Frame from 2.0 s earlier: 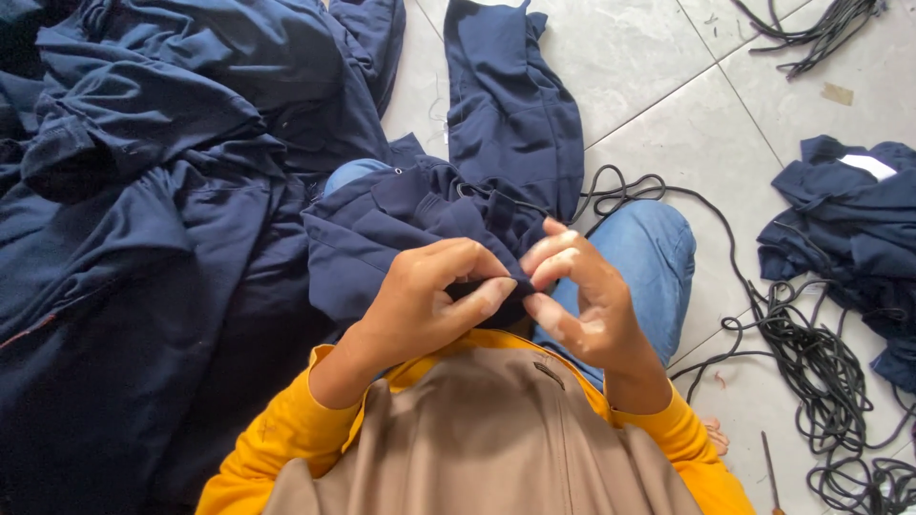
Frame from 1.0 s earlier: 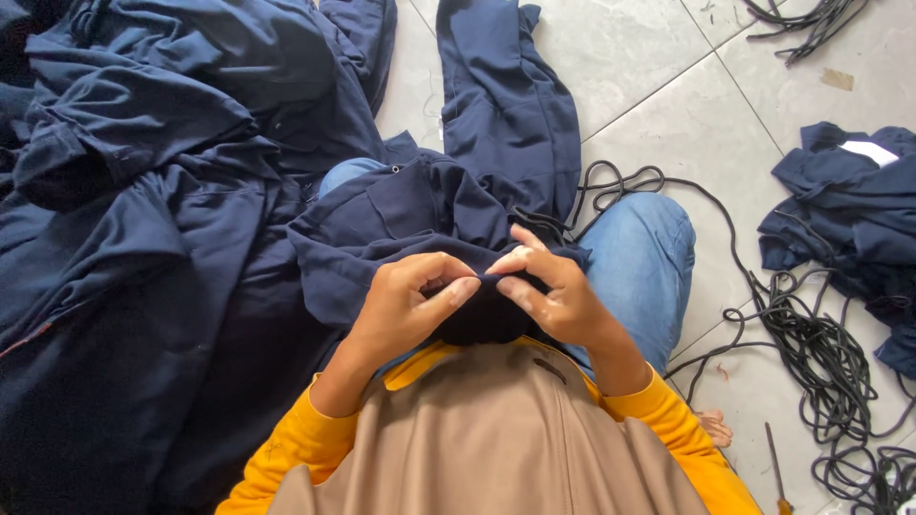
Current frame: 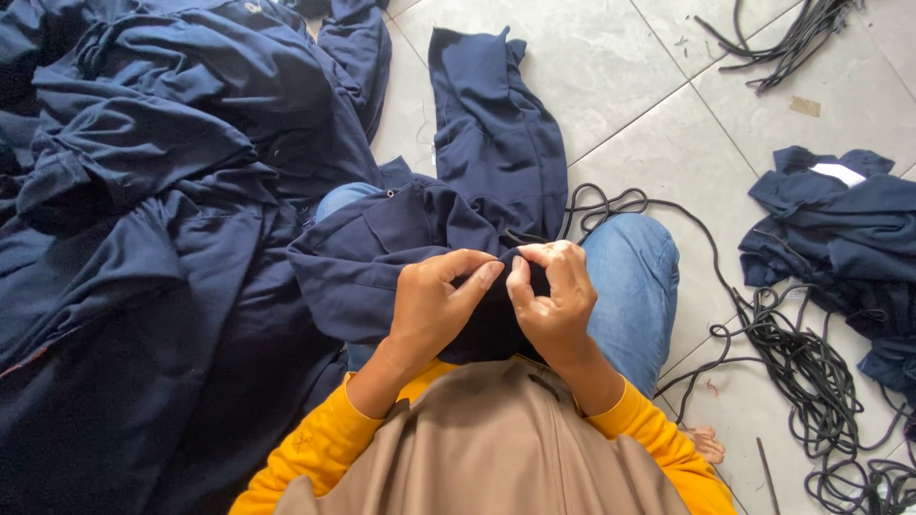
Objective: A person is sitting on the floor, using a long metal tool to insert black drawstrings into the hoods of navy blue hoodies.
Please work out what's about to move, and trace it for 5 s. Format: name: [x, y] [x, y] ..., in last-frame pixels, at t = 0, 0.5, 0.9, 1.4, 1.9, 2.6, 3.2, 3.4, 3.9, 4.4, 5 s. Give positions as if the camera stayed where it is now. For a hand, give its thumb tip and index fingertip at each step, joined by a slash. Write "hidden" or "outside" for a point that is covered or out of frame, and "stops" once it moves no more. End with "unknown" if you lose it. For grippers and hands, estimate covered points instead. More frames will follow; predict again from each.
left hand: [496, 267]/[497, 258] [498, 281]/[504, 265] [515, 284]/[512, 256] [509, 265]/[506, 255] [498, 274]/[499, 251] [382, 197]/[387, 204] [402, 209]/[406, 224] [496, 278]/[497, 271] [490, 273]/[493, 272] [486, 278]/[488, 269] [489, 277]/[489, 263]
right hand: [521, 254]/[523, 253] [537, 250]/[539, 245] [548, 249]/[551, 250] [530, 261]/[532, 259] [529, 257]/[534, 257] [507, 286]/[502, 275] [581, 242]/[585, 221] [509, 296]/[506, 268] [492, 294]/[499, 280] [504, 280]/[506, 280] [508, 276]/[511, 270]

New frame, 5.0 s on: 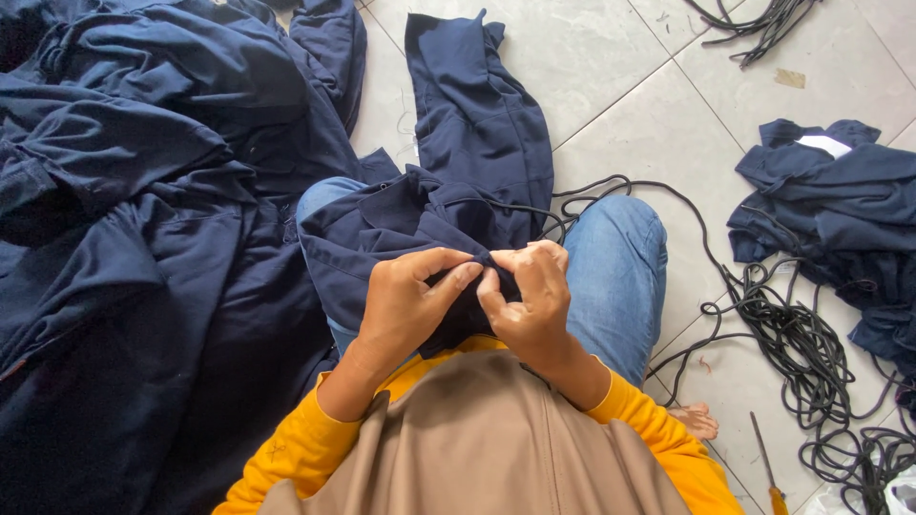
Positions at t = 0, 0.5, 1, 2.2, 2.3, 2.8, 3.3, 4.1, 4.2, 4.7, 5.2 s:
navy blue hoodie: [441, 215] [441, 216] [444, 219] [456, 223] [439, 223] [384, 225] [435, 208] [585, 145] [621, 125] [510, 198] [480, 195]
black drawstring: [572, 199] [572, 199] [574, 200] [567, 202] [568, 201] [576, 242] [564, 202] [596, 238] [758, 261] [753, 280] [638, 193]
left hand: [473, 267]/[473, 254] [466, 278]/[468, 249] [483, 294]/[477, 279] [416, 215]/[420, 207] [329, 158]/[332, 158] [141, 147]/[141, 179] [525, 287]/[513, 275] [351, 205]/[355, 201] [432, 290]/[389, 275] [349, 256]/[350, 223] [531, 288]/[529, 275]
right hand: [493, 265]/[495, 260] [490, 266]/[494, 261] [480, 282]/[476, 281] [491, 271]/[478, 258] [497, 273]/[483, 262] [607, 229]/[617, 228] [536, 279]/[524, 261] outside outside [813, 192]/[815, 172] [576, 278]/[573, 267]

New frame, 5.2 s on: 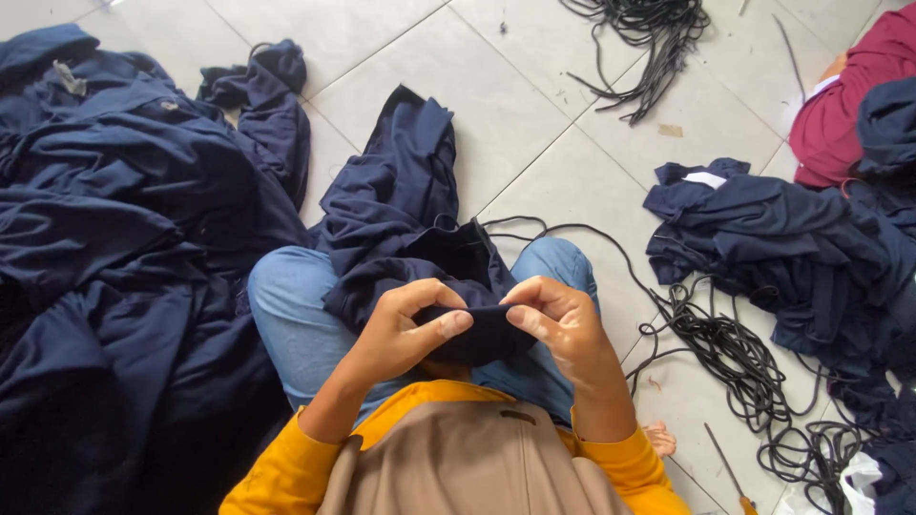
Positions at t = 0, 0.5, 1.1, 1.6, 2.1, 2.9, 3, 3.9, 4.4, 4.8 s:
navy blue hoodie: [415, 246] [405, 241] [403, 231] [406, 233] [406, 233] [402, 238] stops
left hand: [470, 322]/[467, 311] [460, 318]/[460, 300] [417, 278]/[418, 274] [400, 274]/[409, 275] [414, 291]/[422, 289] [422, 292]/[436, 292] [426, 297]/[440, 293] [432, 313]/[434, 290] [414, 308]/[419, 301] [421, 311]/[425, 302]
right hand: [507, 308]/[504, 299] [479, 299]/[473, 297] [636, 469]/[606, 499] [526, 475]/[480, 453] [451, 347]/[437, 311] [432, 304]/[432, 290] [439, 297]/[439, 291] [446, 298]/[445, 292] [446, 302]/[440, 300] [447, 302]/[441, 300]

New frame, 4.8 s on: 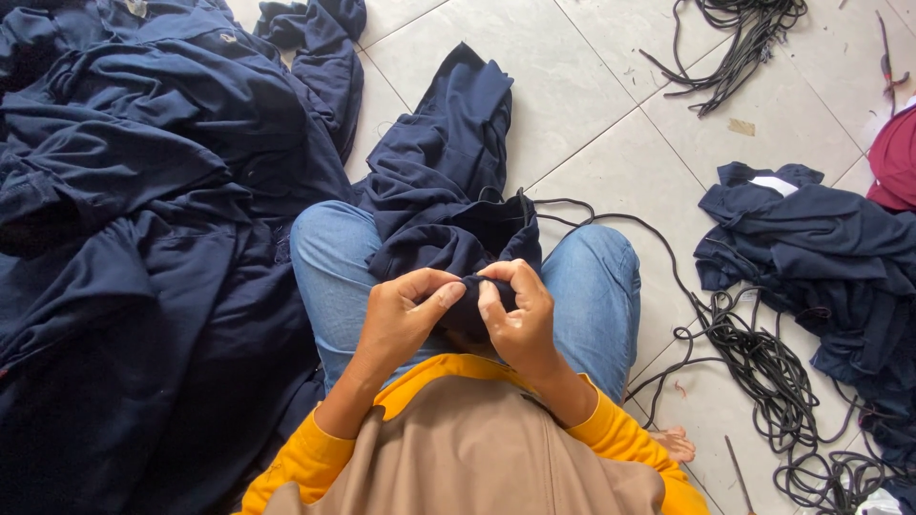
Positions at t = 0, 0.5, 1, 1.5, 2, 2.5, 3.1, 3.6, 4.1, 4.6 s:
navy blue hoodie: [447, 215] [447, 214] [445, 215] [448, 214] [439, 218] [391, 251] [438, 216] stops
black drawstring: [585, 217] [586, 217] [584, 217] [586, 216] [574, 210] [561, 207] [564, 203] stops
left hand: [458, 287]/[462, 277] [466, 287]/[468, 274] [459, 288]/[460, 277] [461, 298]/[461, 282] [366, 198]/[367, 194] [59, 122]/[62, 129] [442, 284]/[443, 272] [450, 288]/[452, 278] [453, 289]/[459, 280] [450, 294]/[462, 274]
right hand: [487, 280]/[481, 278] [497, 278]/[491, 275] [475, 281]/[466, 276] [474, 287]/[464, 277] [475, 294]/[456, 276] [565, 284]/[569, 299] [468, 288]/[463, 272] [472, 276]/[468, 279] stops

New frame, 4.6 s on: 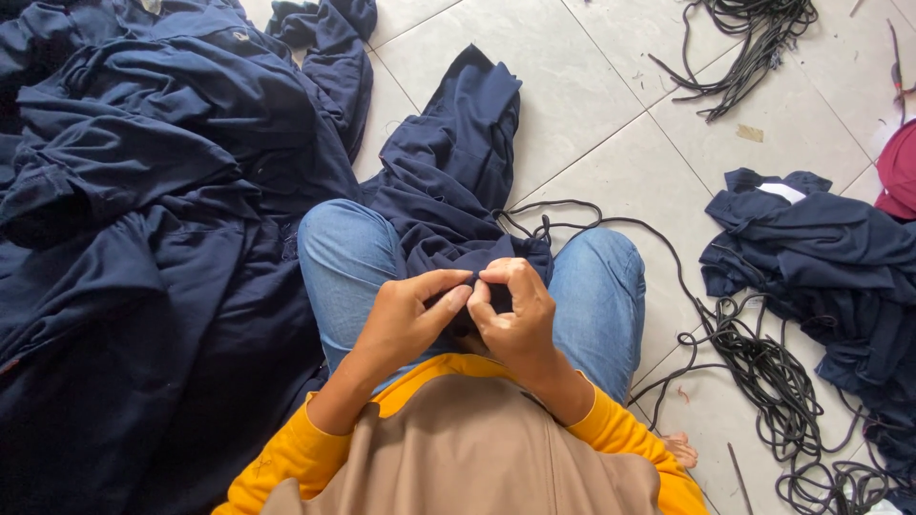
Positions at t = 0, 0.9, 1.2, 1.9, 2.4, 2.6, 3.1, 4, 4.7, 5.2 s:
navy blue hoodie: [451, 217] [424, 245] [417, 245] [447, 222] [450, 233] [467, 250] [486, 267] [441, 240] [450, 250] [450, 231]
left hand: [459, 292]/[470, 272] [259, 185]/[267, 196] [188, 156]/[202, 167] [470, 285]/[473, 277] [470, 299]/[470, 281] [445, 304]/[442, 289] [421, 357]/[408, 348] [514, 299]/[512, 287] [381, 241]/[386, 253] [472, 286]/[471, 284]
right hand: [481, 279]/[484, 277] [520, 285]/[513, 274] [588, 246]/[600, 264] [487, 280]/[488, 272] [527, 275]/[525, 269] [660, 271]/[665, 261] [777, 281]/[775, 270] [531, 289]/[530, 280] [570, 289]/[560, 285] [517, 295]/[512, 264]

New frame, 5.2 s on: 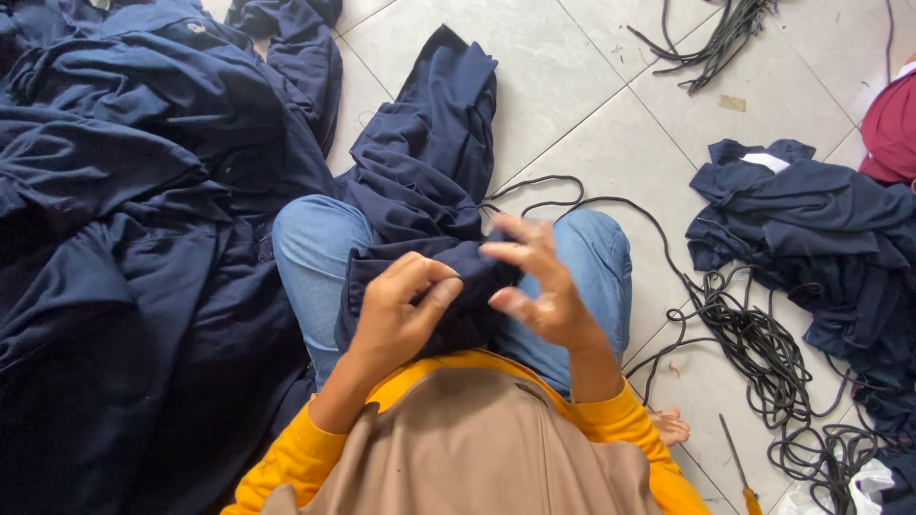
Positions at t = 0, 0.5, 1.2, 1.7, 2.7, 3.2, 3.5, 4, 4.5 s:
navy blue hoodie: [426, 222] [429, 219] [428, 220] [427, 221] [375, 239] [426, 216] stops
left hand: [453, 277]/[452, 275] [467, 279]/[469, 273] [461, 286]/[457, 270] [459, 301]/[460, 283] [55, 160]/[79, 162] [455, 287]/[455, 285] [460, 288]/[457, 280] [454, 293]/[456, 283] [462, 296]/[471, 289]
right hand: [500, 283]/[493, 251] [476, 280]/[474, 272] [471, 285]/[472, 276] [482, 281]/[481, 275] [561, 324]/[555, 333] [480, 299]/[472, 279] [477, 281]/[467, 272] [482, 280]/[481, 274] [477, 288]/[478, 281]

